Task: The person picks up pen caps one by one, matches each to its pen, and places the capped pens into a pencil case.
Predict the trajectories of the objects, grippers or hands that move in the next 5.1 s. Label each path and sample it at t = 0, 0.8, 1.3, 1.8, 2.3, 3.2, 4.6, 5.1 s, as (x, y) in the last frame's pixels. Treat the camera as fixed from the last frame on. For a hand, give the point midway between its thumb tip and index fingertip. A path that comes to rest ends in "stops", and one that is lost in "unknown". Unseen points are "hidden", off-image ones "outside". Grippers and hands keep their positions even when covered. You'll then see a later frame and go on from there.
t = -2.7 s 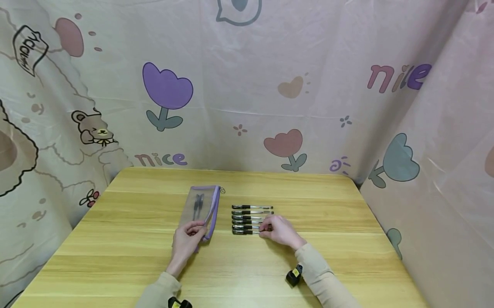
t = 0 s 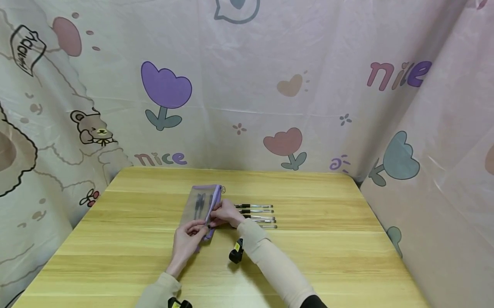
black capped gel pen: (255, 226) (255, 226) (255, 226) (255, 226) (254, 225) (254, 226) (236, 216) (223, 214)
right hand: (203, 218) (219, 224) (252, 232) (254, 232) (254, 231) (254, 229) (230, 223) (217, 216)

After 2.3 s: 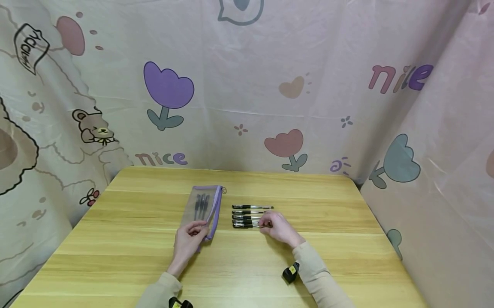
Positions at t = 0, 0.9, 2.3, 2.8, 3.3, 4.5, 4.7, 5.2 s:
black capped gel pen: (255, 226) (254, 227) (237, 216) (224, 215) (217, 216) hidden hidden hidden
right hand: (255, 232) (255, 230) (231, 223) (218, 216) (208, 218) (240, 225) (249, 226) (249, 226)

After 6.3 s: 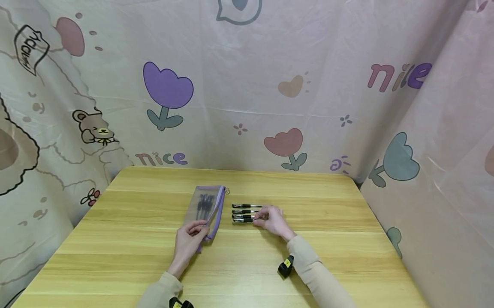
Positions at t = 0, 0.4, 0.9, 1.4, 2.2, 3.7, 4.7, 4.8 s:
black capped gel pen: (254, 220) (253, 216) (246, 215) (237, 211) (218, 214) hidden hidden hidden
right hand: (248, 224) (248, 222) (239, 218) (229, 213) (212, 214) (253, 222) stops

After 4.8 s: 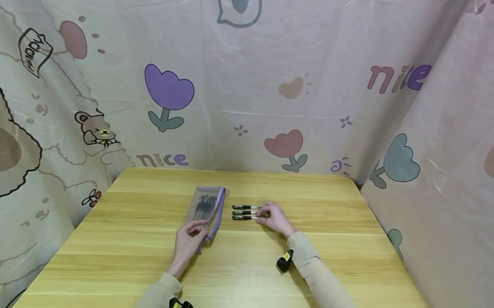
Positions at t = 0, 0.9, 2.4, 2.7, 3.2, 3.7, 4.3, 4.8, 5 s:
black capped gel pen: (254, 217) (254, 217) (239, 212) (233, 212) (225, 212) (219, 213) (215, 214) hidden hidden
right hand: (251, 221) (251, 221) (233, 219) (226, 218) (219, 215) (213, 216) (209, 216) stops

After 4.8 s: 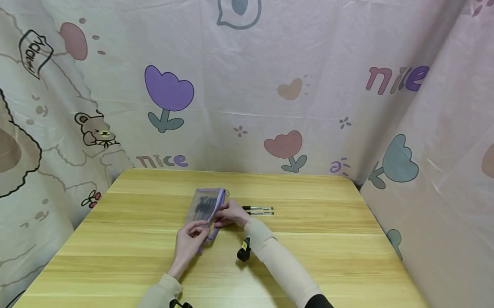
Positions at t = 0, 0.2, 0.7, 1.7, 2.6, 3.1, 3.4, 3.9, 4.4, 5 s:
black capped gel pen: (253, 213) (253, 213) (253, 213) (253, 213) (253, 214) (252, 214) (249, 212) (242, 209) (228, 212) (216, 215)
right hand: (206, 218) (208, 217) (235, 220) (252, 219) (251, 217) (249, 217) (246, 217) (236, 215) (221, 217) (207, 220)

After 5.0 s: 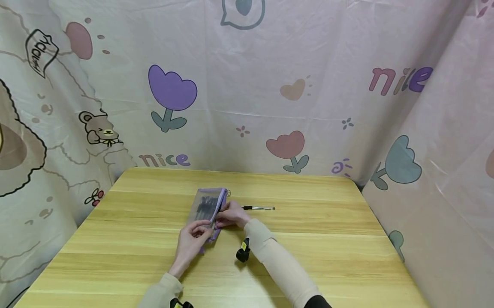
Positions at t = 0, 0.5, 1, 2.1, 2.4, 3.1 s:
black capped gel pen: (255, 208) (255, 208) (255, 208) (254, 208) (254, 209) (243, 209)
right hand: (209, 219) (206, 217) (227, 213) (251, 211) (251, 212) (238, 213)

